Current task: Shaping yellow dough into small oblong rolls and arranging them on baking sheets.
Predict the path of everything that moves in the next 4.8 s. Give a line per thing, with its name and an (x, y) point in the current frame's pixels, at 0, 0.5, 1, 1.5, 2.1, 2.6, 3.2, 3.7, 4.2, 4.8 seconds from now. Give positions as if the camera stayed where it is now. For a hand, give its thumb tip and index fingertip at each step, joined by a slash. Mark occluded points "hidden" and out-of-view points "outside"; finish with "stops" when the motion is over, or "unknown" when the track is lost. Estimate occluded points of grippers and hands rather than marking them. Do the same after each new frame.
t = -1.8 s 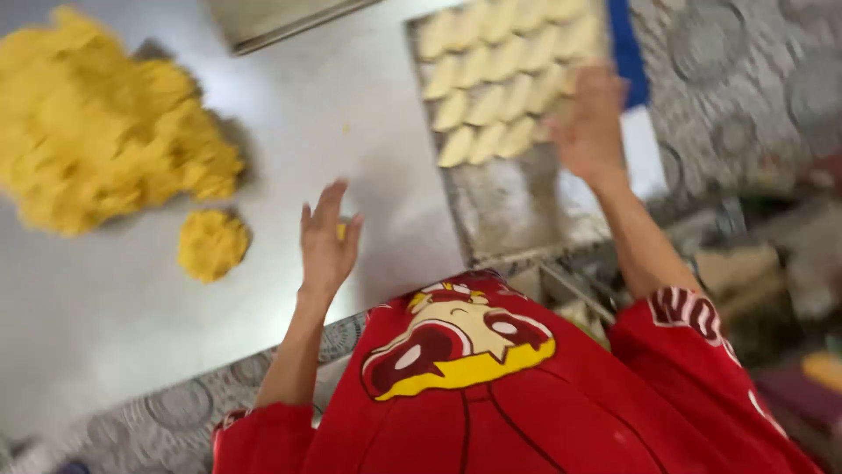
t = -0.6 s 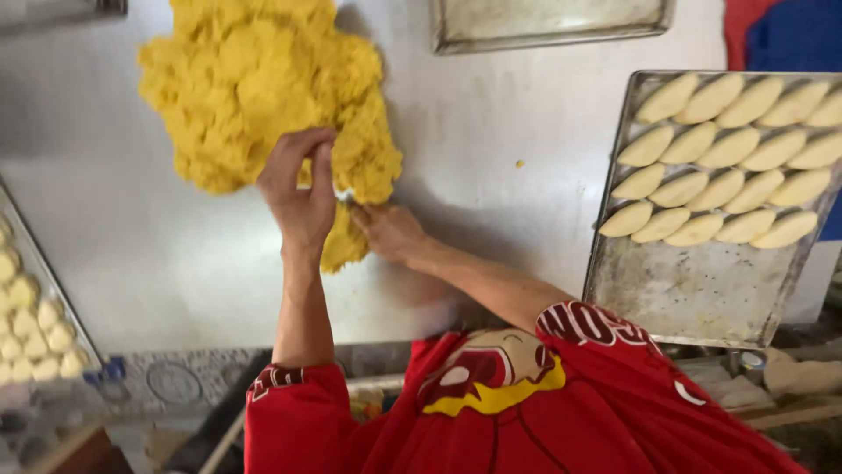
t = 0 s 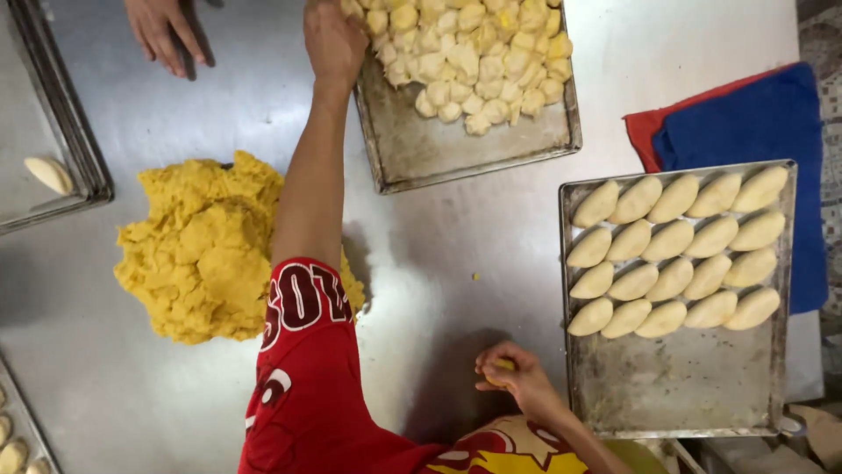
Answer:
small piece of yellow dough: (501, 369) (551, 334) (555, 452) outside outside hidden hidden hidden hidden hidden
pale dough piece: hidden (469, 279) (506, 384) outside outside outside (511, 453) (487, 374) (533, 363) (595, 347)
left hand: (343, 10)/outside (476, 283)/(461, 249) (502, 384)/(505, 369) outside outside outside outside/(397, 414) (517, 449)/(477, 392) outside/(458, 460) (341, 381)/(288, 354)
right hand: (480, 367)/(484, 364) (487, 333)/(513, 288) (535, 425)/(545, 394) outside outside outside (441, 409)/(444, 350) (491, 372)/(476, 356) (462, 393)/(465, 347) (593, 358)/(612, 339)

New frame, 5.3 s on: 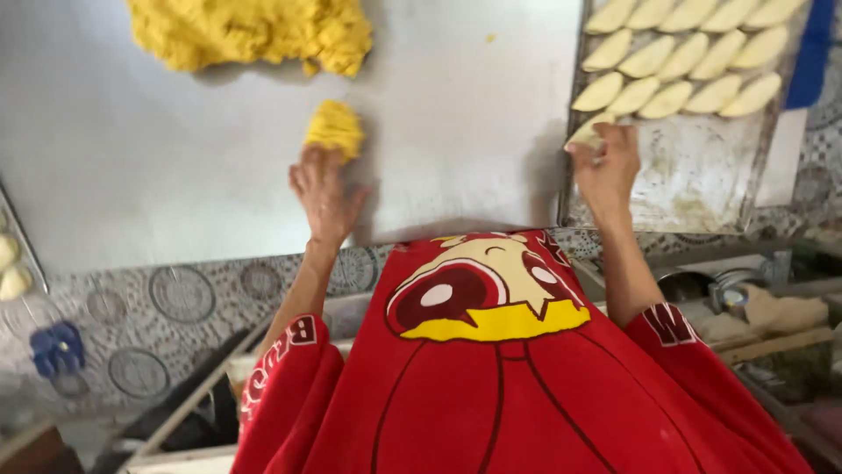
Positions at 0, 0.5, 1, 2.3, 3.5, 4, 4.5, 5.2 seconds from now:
flattened lump of yellow dough: (334, 132) (392, 152) (414, 146) (276, 111) stops
log of yellow dough: hidden hidden hidden hidden (441, 111) (376, 119) stops
small piece of yellow dough: hidden hidden hidden hidden hidden (423, 103) (554, 17) (500, 79)
left hand: (359, 194)/(334, 156) (394, 185)/(372, 127) (396, 179)/(382, 143) (322, 109)/(304, 91) (401, 126)/(411, 100) (415, 122)/(413, 101) outside (383, 39)/(354, 15)
right hand: (564, 151)/(586, 132) (379, 187)/(405, 113) (399, 160)/(412, 123) unknown

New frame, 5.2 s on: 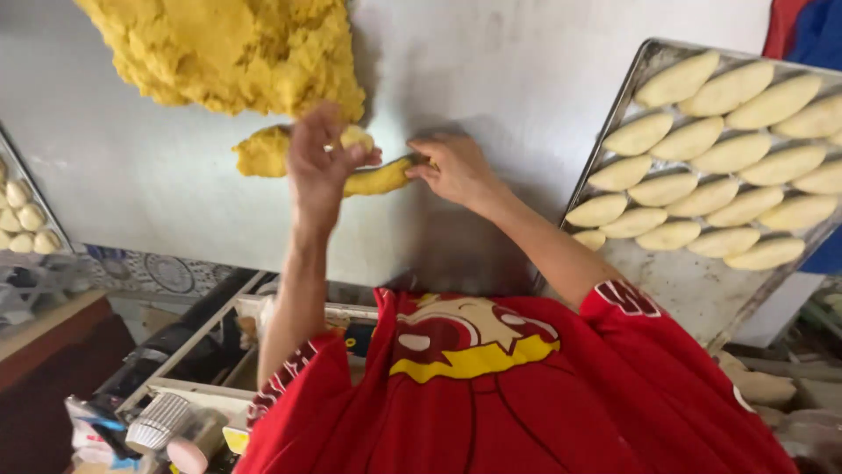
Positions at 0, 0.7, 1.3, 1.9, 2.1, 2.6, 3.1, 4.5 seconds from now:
small piece of yellow dough: (489, 204) (407, 271) (400, 318) (421, 335) (409, 356) (423, 450) hidden hidden
pale dough piece: (355, 138) (414, 210) (425, 242) (445, 259) (435, 272) (442, 354) (473, 234) hidden
left hand: (367, 147)/(340, 114) (387, 237)/(395, 232) (399, 314)/(400, 290) (411, 324)/(410, 314) (409, 416)/(413, 332) outside/(480, 461) (472, 282)/(462, 246) (419, 310)/(429, 300)
right hand: (414, 169)/(409, 153) (371, 266)/(389, 251) (392, 339)/(407, 296) (401, 344)/(425, 320) (429, 343)/(442, 324) (445, 442)/(458, 431) (481, 267)/(486, 256) (395, 260)/(423, 206)

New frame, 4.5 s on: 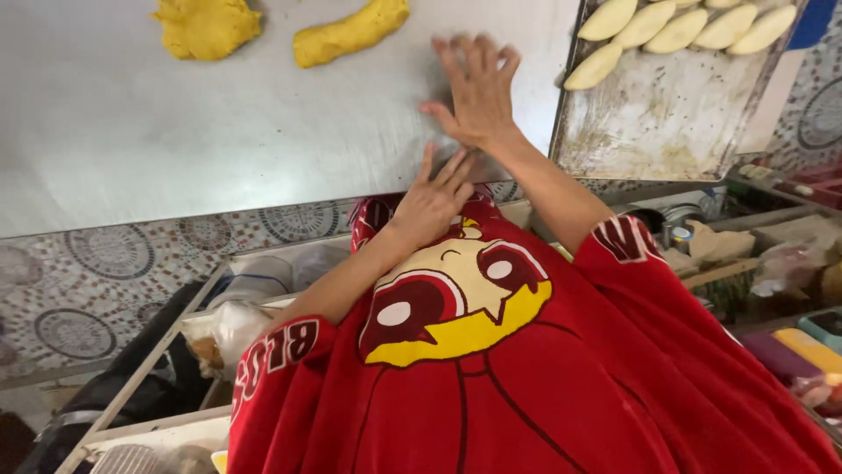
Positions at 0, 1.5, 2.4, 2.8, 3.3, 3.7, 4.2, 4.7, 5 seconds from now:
log of yellow dough: (350, 33) (431, 79) outside stops
small piece of yellow dough: hidden hidden outside outside outside (437, 86) (485, 110) (533, 109) (561, 139)
pale dough piece: hidden hidden hidden outside outside (418, 60) (489, 82) (544, 104) (571, 142)
left hand: (445, 204)/(455, 189) (441, 90)/(448, 45) outside outside outside (423, 94)/(422, 56) (459, 103)/(471, 67) (586, 114)/(586, 54) (623, 140)/(619, 119)
right hand: (430, 100)/(447, 29) (432, 84)/(438, 43) outside outside outside (416, 123)/(439, 26) (475, 112)/(495, 63) (540, 122)/(558, 83) (577, 160)/(594, 142)

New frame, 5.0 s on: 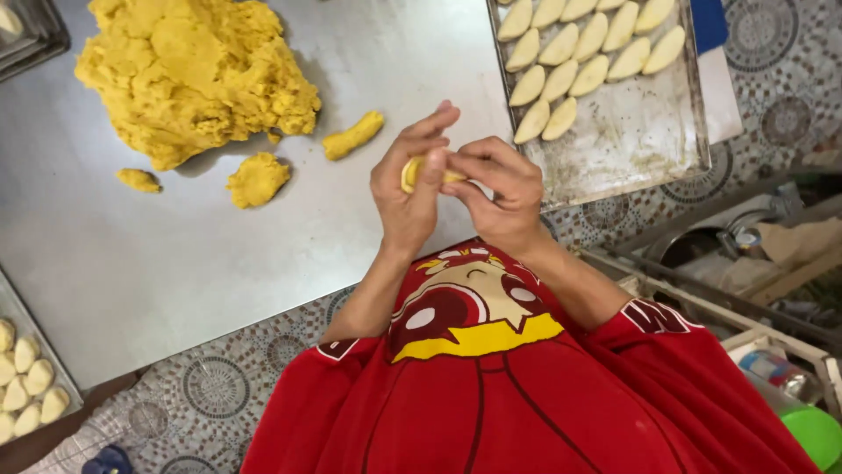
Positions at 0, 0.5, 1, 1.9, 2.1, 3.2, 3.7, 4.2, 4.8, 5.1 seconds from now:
log of yellow dough: (353, 136) (353, 136) (353, 136) (353, 136) (363, 126) (403, 183) (367, 122) stops
pale dough piece: (426, 172) (458, 181) (437, 203) (460, 199) (548, 160) (599, 104) stops
small piece of yellow dough: hidden hidden hidden hidden hidden (409, 160) (556, 73) (557, 69) (427, 98) (381, 186)
pale dough piece: hidden hidden hidden hidden hidden hidden hidden hidden (398, 119) (381, 182)
left hand: (442, 159)/(448, 149) (483, 189)/(471, 152) (455, 234)/(393, 186) (372, 162)/(364, 132) (382, 148)/(364, 105) (407, 188)/(397, 164) outside unknown
right hand: (443, 184)/(447, 169) (472, 172)/(469, 141) (406, 184)/(402, 152) (468, 211)/(471, 194) (539, 174)/(550, 154) (387, 178)/(391, 152) (530, 82)/(551, 78) (535, 73)/(540, 73) (393, 104)/(399, 87) (374, 203)/(381, 167)

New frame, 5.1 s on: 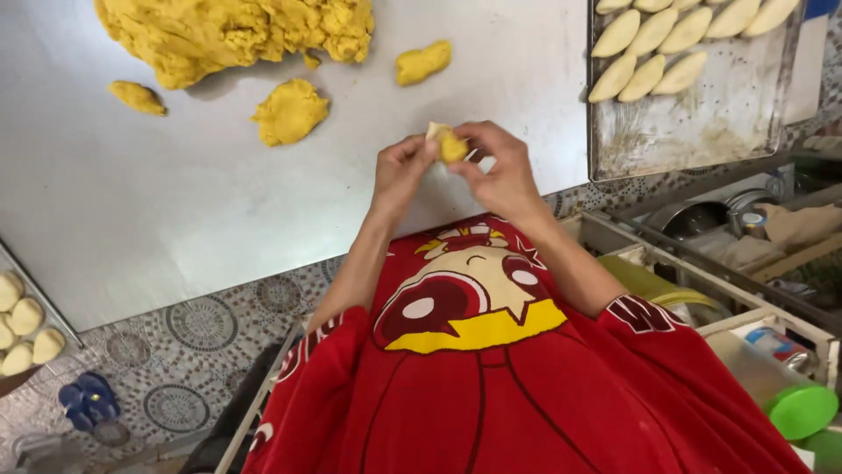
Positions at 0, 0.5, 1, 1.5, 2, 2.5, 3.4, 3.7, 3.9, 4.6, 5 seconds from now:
log of yellow dough: (422, 62) (422, 62) (422, 62) (422, 62) (422, 62) (422, 62) (443, 45) (439, 104) (455, 153) (481, 110) (475, 42)
small piece of yellow dough: (451, 146) (475, 156) (528, 127) (604, 155) hidden hidden hidden hidden hidden hidden hidden
pale dough piece: (435, 136) (466, 131) (512, 119) (580, 152) (518, 142) (516, 152) (644, 123) (738, 66) (720, 60) (736, 51) (736, 51)
small piece of yellow dough: hidden hidden hidden hidden hidden hidden hidden hidden hidden (495, 106) outside
left hand: (436, 138)/(438, 135) (462, 139)/(468, 129) (566, 151)/(534, 77) (630, 179)/(649, 104) (531, 179)/(483, 104) (540, 212)/(505, 136) (444, 66)/(437, 33) (436, 88)/(432, 79) (458, 144)/(451, 122) (486, 133)/(475, 103) outside
right hand: (446, 166)/(461, 126) (465, 166)/(470, 120) (540, 122)/(540, 100) (604, 167)/(625, 129) (528, 113)/(531, 52) (525, 130)/(505, 120) (631, 140)/(649, 112) (734, 71)/(754, 47) (718, 60)/(742, 33) (465, 128)/(469, 95) (570, 11)/outside

